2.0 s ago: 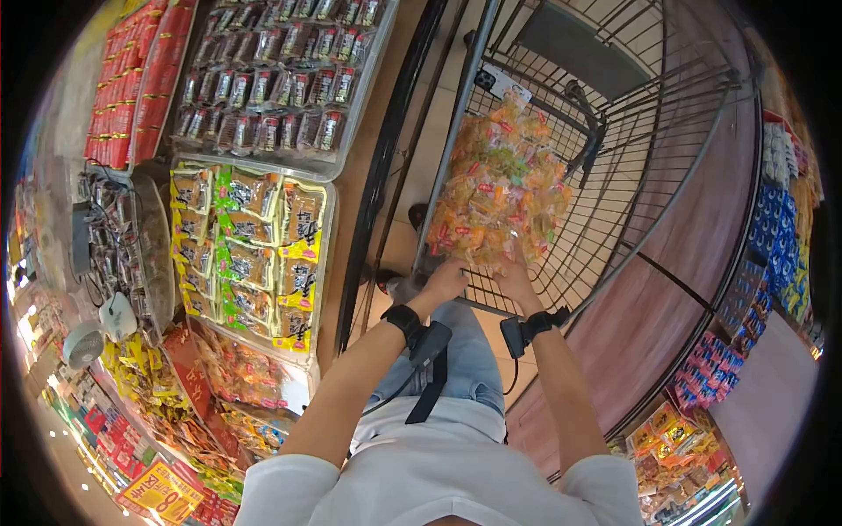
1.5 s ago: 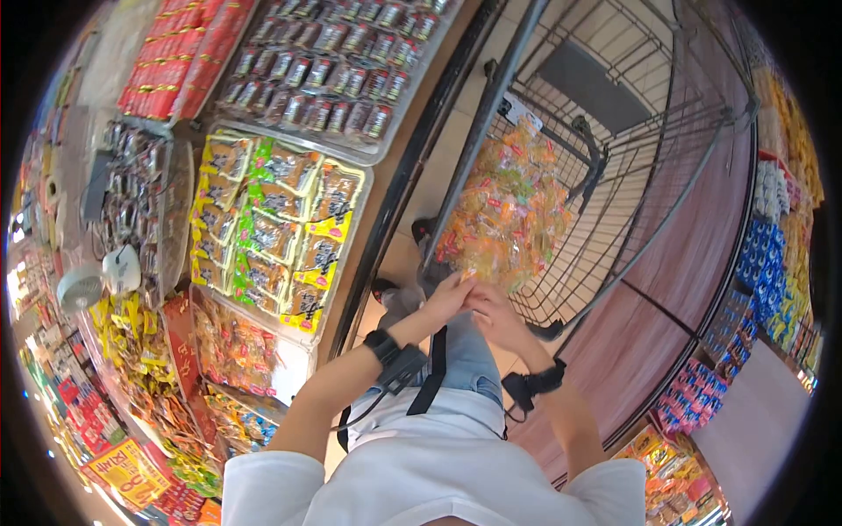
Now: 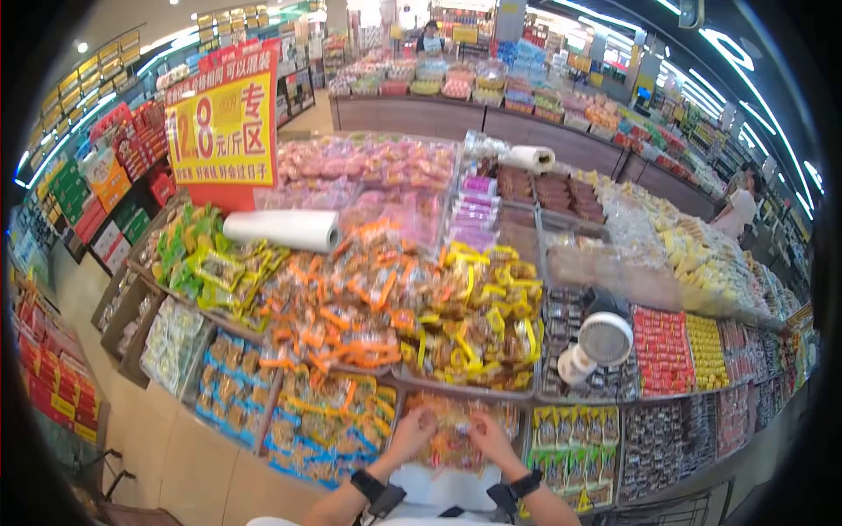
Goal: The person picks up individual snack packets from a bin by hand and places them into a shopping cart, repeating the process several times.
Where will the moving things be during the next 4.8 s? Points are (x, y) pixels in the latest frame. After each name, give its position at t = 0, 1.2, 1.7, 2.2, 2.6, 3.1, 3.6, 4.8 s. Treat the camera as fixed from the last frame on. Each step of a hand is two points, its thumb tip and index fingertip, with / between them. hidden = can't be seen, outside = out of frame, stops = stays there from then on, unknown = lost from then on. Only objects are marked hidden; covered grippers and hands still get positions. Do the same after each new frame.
left hand: (439, 427)/(430, 412) (445, 423)/(439, 405) (461, 459)/(464, 443) outside outside outside outside (450, 435)/(447, 427)
right hand: (470, 431)/(473, 419) (469, 428)/(479, 406) (487, 470)/(497, 453) outside outside outside outside (491, 462)/(489, 452)

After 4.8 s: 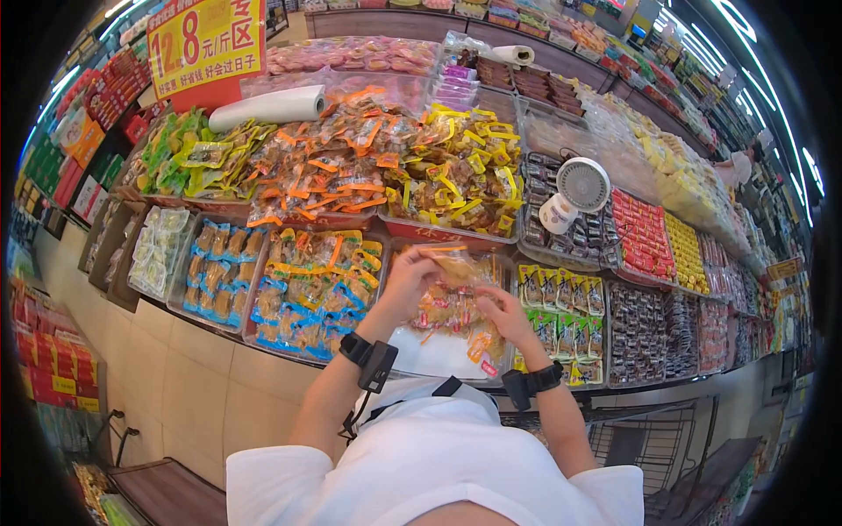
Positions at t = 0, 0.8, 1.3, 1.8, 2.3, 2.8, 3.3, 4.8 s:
clear orange snack packet: (451, 263) (454, 289) (467, 272) hidden hidden hidden hidden hidden
clear orange snack packet: (484, 347) (493, 343) (508, 291) (495, 272) (510, 303) (500, 302) (495, 294) hidden
left hand: (439, 267)/(436, 257) (444, 278)/(454, 275) (464, 272)/(465, 254) (485, 291)/(492, 256) (473, 285)/(485, 257) (475, 281)/(476, 256) (473, 279)/(473, 264) (444, 255)/(454, 248)
right hand: (482, 301)/(479, 294) (482, 295)/(476, 296) (512, 267)/(508, 276) (512, 260)/(508, 269) (527, 275)/(519, 275) (525, 279)/(515, 285) (522, 278)/(513, 285) (487, 262)/(490, 251)

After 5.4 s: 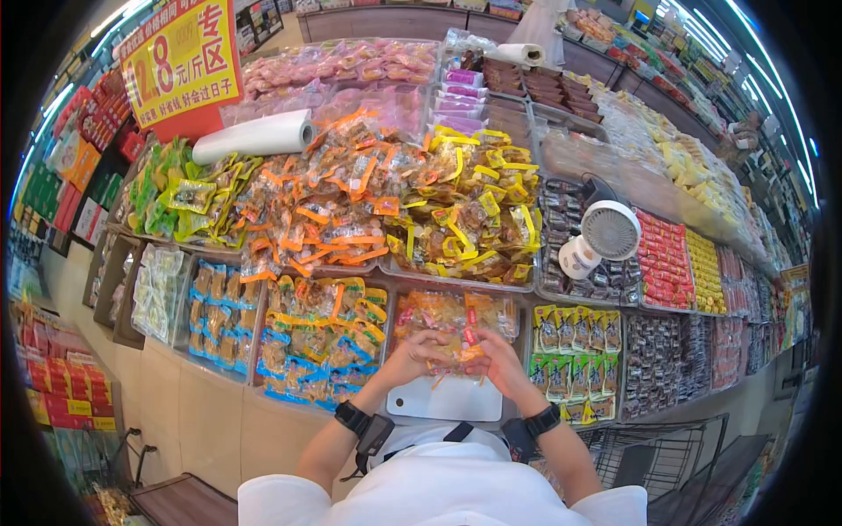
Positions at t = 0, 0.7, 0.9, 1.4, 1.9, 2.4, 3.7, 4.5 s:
clear orange snack packet: (454, 348) (436, 314) (436, 317) hidden hidden hidden hidden hidden
clear orange snack packet: hidden hidden hidden hidden hidden hidden (561, 484) (463, 365)
left hand: (440, 367)/(449, 356) (417, 320)/(418, 308) (418, 320)/(425, 306) (402, 352)/(412, 349) (428, 364)/(425, 347) (504, 419)/(504, 411) (551, 482)/(552, 476) (429, 381)/(430, 362)
right hand: (481, 349)/(477, 332) (446, 322)/(444, 307) (445, 330)/(441, 317) (452, 364)/(452, 357) (466, 364)/(467, 348) (538, 481)/(538, 474) (558, 494)/(560, 490) (481, 369)/(483, 359)

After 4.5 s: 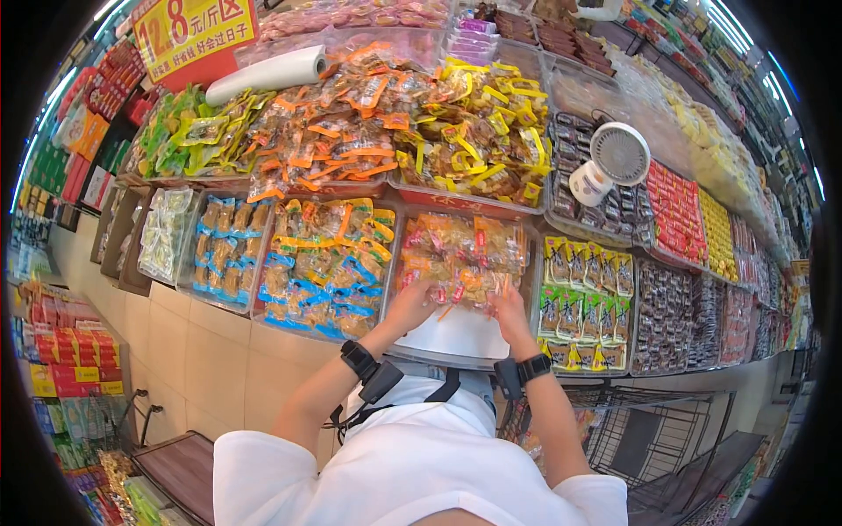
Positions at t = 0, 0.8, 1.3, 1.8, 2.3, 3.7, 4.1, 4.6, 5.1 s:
clear orange snack packet: (471, 288) (491, 294) hidden hidden hidden hidden hidden hidden hidden
clear orange snack packet: hidden hidden hidden hidden (545, 450) (490, 294) (491, 281) (493, 280) (505, 298)
left hand: (434, 304)/(436, 284) (483, 308)/(485, 294) (572, 448)/(573, 445) (532, 449)/(531, 444) (542, 449)/(542, 446) (468, 300)/(470, 278) (473, 298)/(493, 278) (477, 303)/(491, 278) (518, 350)/(526, 338)
right hand: (489, 295)/(491, 284) (531, 356)/(530, 340) (561, 476)/(561, 470) (529, 467)/(527, 460) (526, 466)/(523, 460) (508, 306)/(505, 304) (499, 293)/(504, 283) (500, 292)/(520, 272) (562, 360)/(572, 346)

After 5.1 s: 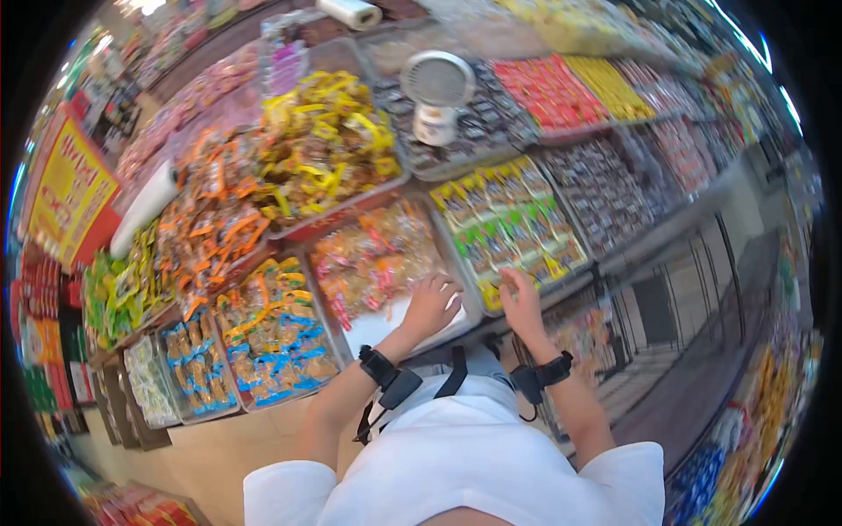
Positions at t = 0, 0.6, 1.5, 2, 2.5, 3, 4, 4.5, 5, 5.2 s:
clear orange snack packet: hidden hidden (553, 369) (547, 337) (408, 321) (355, 287) hidden hidden hidden hidden
left hand: (457, 303)/(458, 289) (570, 361)/(571, 359) (556, 364)/(552, 362) (549, 345)/(540, 322) (402, 335)/(404, 327) (339, 301)/(330, 289) (519, 335)/(520, 331) (563, 368)/(559, 364) (553, 365)/(550, 362) (556, 362)/(552, 357)
right hand: (505, 288)/(504, 270) (590, 385)/(592, 379) (545, 386)/(543, 377) (563, 333)/(556, 322) (433, 321)/(433, 321) (376, 277)/(374, 264) (542, 356)/(532, 352) (581, 399)/(577, 393) (562, 372)/(555, 370) (549, 370)/(545, 368)

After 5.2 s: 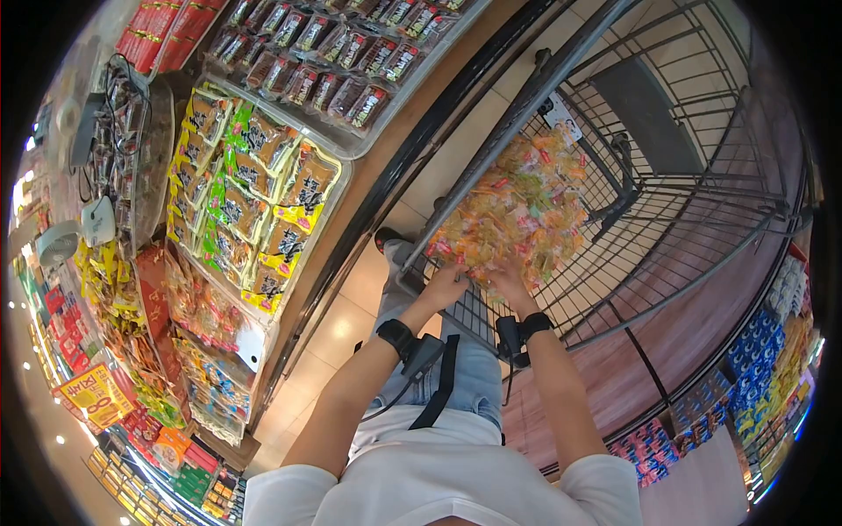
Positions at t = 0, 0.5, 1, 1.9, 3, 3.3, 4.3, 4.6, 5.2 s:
clear orange snack packet: (482, 266) (471, 274) (305, 358) (200, 326) (199, 331) hidden hidden hidden hidden
clear orange snack packet: hidden hidden hidden hidden hidden hidden (493, 272) (492, 274) (368, 343)
left hand: (467, 282)/(465, 268) (449, 288)/(443, 261) (294, 367)/(298, 356) (195, 333)/(200, 327) (217, 351)/(199, 344) (234, 365)/(229, 357) (465, 289)/(464, 274) (464, 285)/(454, 266) (339, 347)/(349, 344)
right hand: (486, 270)/(487, 262) (490, 287)/(489, 279) (319, 359)/(322, 351) (214, 338)/(183, 320) (210, 342)/(196, 336) (276, 356)/(265, 351) (501, 283)/(508, 263) (504, 290)/(509, 278) (380, 349)/(376, 339)

